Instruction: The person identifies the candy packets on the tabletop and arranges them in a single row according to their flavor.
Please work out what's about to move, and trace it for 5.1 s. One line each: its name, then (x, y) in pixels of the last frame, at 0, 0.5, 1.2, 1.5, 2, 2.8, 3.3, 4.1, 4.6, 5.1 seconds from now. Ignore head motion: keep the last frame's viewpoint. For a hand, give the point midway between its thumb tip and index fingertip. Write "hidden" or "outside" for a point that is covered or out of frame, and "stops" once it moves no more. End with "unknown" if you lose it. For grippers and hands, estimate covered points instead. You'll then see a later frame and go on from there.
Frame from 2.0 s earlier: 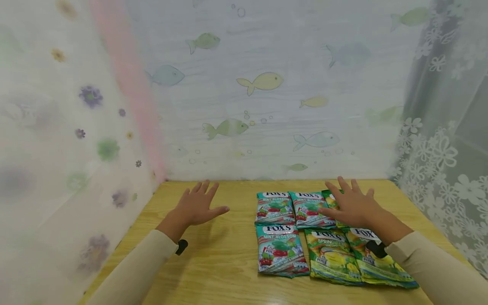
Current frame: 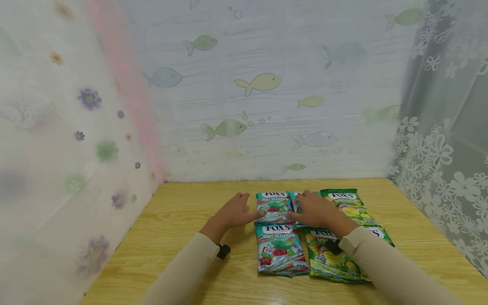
teal Fox's Mint Blossom candy packet: (274, 207) (274, 207) (273, 207) (273, 207) (273, 207) (273, 207) (272, 206) (265, 204) (252, 198) (237, 198)
left hand: (254, 203) (258, 207) (259, 213) (261, 215) (260, 213) (259, 211) (258, 210) (253, 204) (240, 201) (225, 201)
right hand: (289, 207) (286, 217) (285, 215) (281, 216) (282, 214) (283, 217) (282, 212) (274, 205) (261, 202) (247, 201)

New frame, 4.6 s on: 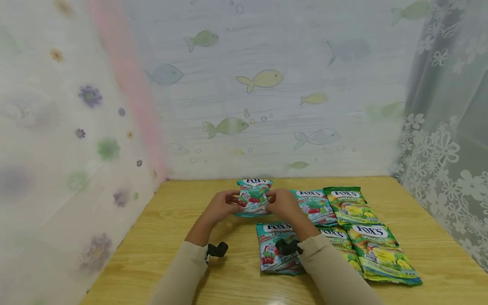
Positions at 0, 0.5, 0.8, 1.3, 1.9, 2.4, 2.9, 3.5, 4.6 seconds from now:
teal Fox's Mint Blossom candy packet: (254, 197) (239, 196) (230, 197) (216, 197) (202, 201) (194, 206) stops
left hand: (242, 199) (227, 199) (218, 199) (203, 198) (188, 202) (181, 207) (173, 210) (173, 211) (174, 207)
right hand: (262, 201) (248, 200) (240, 200) (225, 200) (212, 203) (203, 211) (193, 217) stops

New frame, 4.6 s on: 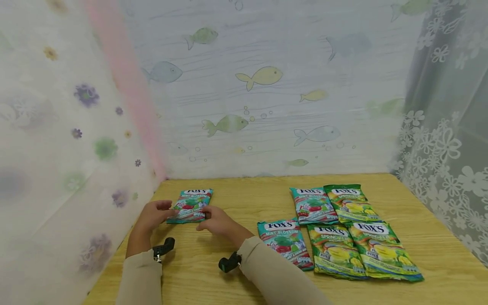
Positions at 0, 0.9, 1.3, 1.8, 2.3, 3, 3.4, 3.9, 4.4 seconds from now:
left hand: (173, 206) (188, 188) (205, 184) (234, 184) (255, 184) (277, 188) (282, 199) (284, 203) (288, 206)
right hand: (196, 216) (206, 203) (225, 194) (250, 187) (282, 184) (318, 184) (320, 191) stops

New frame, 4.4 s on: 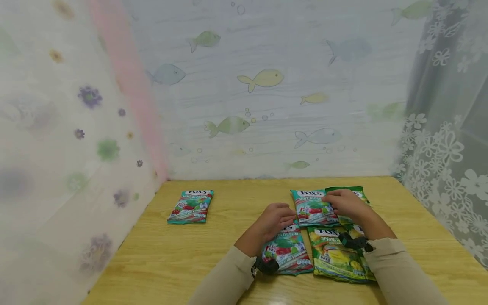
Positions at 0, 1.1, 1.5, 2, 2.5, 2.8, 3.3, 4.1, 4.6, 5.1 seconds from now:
teal Fox's Mint Blossom candy packet: (313, 208) (311, 207) (311, 206) (309, 204) (303, 197) (297, 196) (283, 195) (256, 194) (246, 205) (236, 210)
left hand: (289, 207) (288, 206) (289, 206) (289, 203) (282, 198) (275, 196) (262, 192) (236, 190) (224, 199) (217, 202)
right hand: (321, 196) (318, 197) (318, 193) (316, 190) (311, 185) (306, 182) (293, 181) (267, 183) (255, 191) (245, 195)

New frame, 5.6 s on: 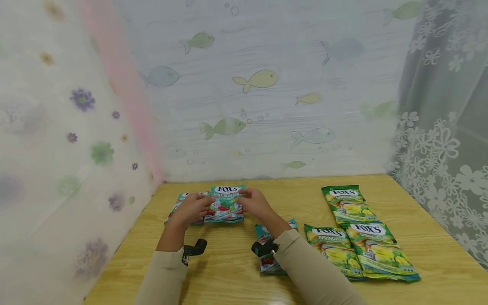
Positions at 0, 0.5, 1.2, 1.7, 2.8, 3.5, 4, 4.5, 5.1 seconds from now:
left hand: (211, 197) (210, 200) (208, 201) (207, 209) (208, 206) (221, 200) (236, 207) (247, 217) (257, 229)
right hand: (234, 195) (229, 198) (230, 201) (232, 207) (232, 206) (245, 207) (269, 208) (280, 213) (289, 220)

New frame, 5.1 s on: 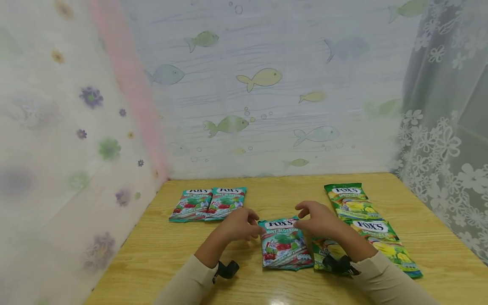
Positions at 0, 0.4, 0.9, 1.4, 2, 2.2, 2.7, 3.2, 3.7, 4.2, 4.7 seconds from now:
teal Fox's Mint Blossom candy packet: (284, 243) (284, 243) (284, 243) (282, 240) (282, 240) (281, 239) (281, 238) (280, 236) (277, 229) (279, 228) (279, 216)
left hand: (260, 225) (260, 230) (262, 237) (261, 241) (264, 237) (264, 236) (264, 233) (262, 229) (261, 223) (261, 220) (259, 213)
right hand: (292, 217) (293, 219) (294, 222) (295, 224) (293, 226) (293, 227) (292, 226) (292, 223) (290, 215) (290, 212) (288, 205)

